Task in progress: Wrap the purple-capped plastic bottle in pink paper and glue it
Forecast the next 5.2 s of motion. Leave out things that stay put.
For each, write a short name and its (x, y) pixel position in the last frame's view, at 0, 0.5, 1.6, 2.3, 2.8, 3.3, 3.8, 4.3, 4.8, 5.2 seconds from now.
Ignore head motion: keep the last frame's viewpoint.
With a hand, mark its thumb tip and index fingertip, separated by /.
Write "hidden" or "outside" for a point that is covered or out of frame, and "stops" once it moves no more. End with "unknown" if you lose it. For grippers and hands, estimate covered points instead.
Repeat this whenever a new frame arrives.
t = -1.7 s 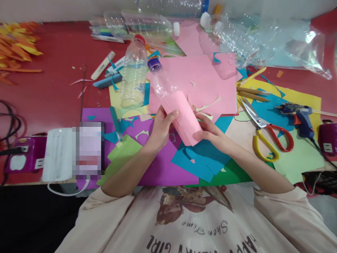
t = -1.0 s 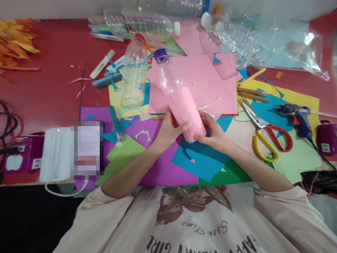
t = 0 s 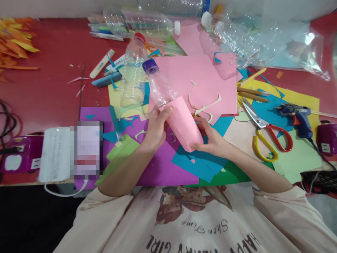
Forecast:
purple-capped bottle wrapped in pink paper: (173, 108) (192, 111) (171, 80) (175, 73) (162, 64) stops
pink paper strip: hidden hidden (194, 100) (194, 100) (195, 100) (184, 117) (177, 115) (173, 115) (170, 118) (187, 118)
curved pale green paper scrap: (204, 106) (204, 106) (204, 106) (204, 106) (204, 106) (204, 106) (224, 95) (222, 100) stops
blue paper sheet: (205, 158) (205, 158) (205, 158) (205, 158) (205, 158) (205, 158) (205, 158) (209, 151) (204, 153) (204, 157)
left hand: (171, 106)/(172, 103) (197, 144)/(191, 108) (159, 98)/(152, 88) (169, 115)/(173, 104) (183, 114)/(185, 109) (187, 117)/(188, 109) (176, 115)/(176, 108) (169, 107)/(170, 103) (163, 105)/(166, 104) (184, 114)/(187, 107)
right hand: (189, 147)/(190, 121) (197, 127)/(191, 119) (211, 114)/(212, 112) (213, 111)/(209, 110) (221, 109)/(217, 113) (195, 142)/(187, 135) (220, 109)/(219, 92) (203, 139)/(200, 133) (196, 129)/(196, 131) (205, 123)/(198, 108)

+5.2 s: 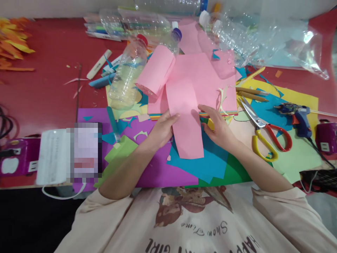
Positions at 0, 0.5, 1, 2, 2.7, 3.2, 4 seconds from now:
pink paper strip: (185, 119) (186, 118) (192, 119) (196, 139) (196, 140) (194, 138) (195, 137)
left hand: (182, 114)/(186, 107) (177, 110)/(179, 102) (190, 124)/(184, 107) (191, 127)/(189, 116) (188, 125)/(190, 119) (185, 121)/(190, 116) (186, 122)/(191, 116)
right hand: (204, 123)/(197, 108) (194, 145)/(189, 146) (199, 125)/(208, 134) (200, 124)/(204, 126) (201, 123)/(208, 131) (203, 121)/(212, 127) (204, 120)/(211, 128)

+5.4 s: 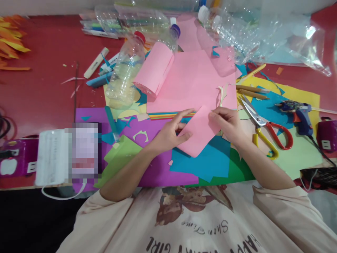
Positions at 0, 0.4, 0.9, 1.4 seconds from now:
pink paper strip: (199, 132) (202, 113) (202, 108) (203, 106)
left hand: (194, 134)/(194, 110) (181, 118)/(175, 98) (172, 107)/(163, 95) (177, 110)/(177, 109)
right hand: (210, 114)/(214, 123) (227, 100)/(227, 110) (224, 100)/(225, 112) (227, 99)/(226, 111)

